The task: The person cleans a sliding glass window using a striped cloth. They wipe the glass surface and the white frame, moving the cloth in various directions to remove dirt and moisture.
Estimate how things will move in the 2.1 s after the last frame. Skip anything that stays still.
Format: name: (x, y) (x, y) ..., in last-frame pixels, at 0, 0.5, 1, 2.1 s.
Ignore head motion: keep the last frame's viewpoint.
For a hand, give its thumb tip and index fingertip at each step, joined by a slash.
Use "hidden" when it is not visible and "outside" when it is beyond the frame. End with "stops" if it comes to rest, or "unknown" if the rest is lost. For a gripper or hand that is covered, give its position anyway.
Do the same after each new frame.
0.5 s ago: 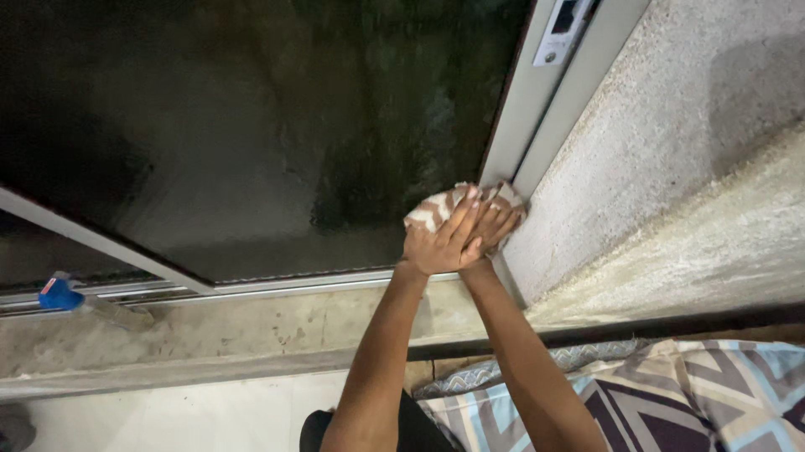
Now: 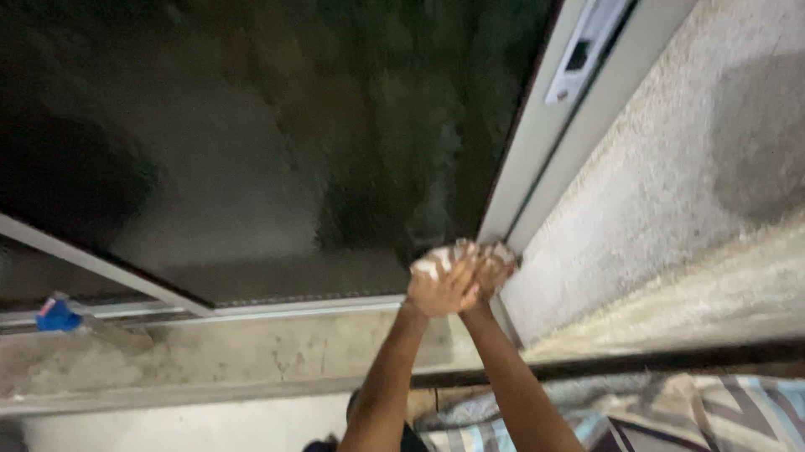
brown and white striped cloth: (464, 261) (455, 287) (467, 288) (540, 74)
left hand: (476, 283)/(472, 256) (467, 308)/(465, 282) (476, 315)/(481, 277) (555, 133)/outside
right hand: (455, 258)/(484, 246) (451, 273)/(478, 257) (447, 250)/(478, 229) (503, 46)/outside

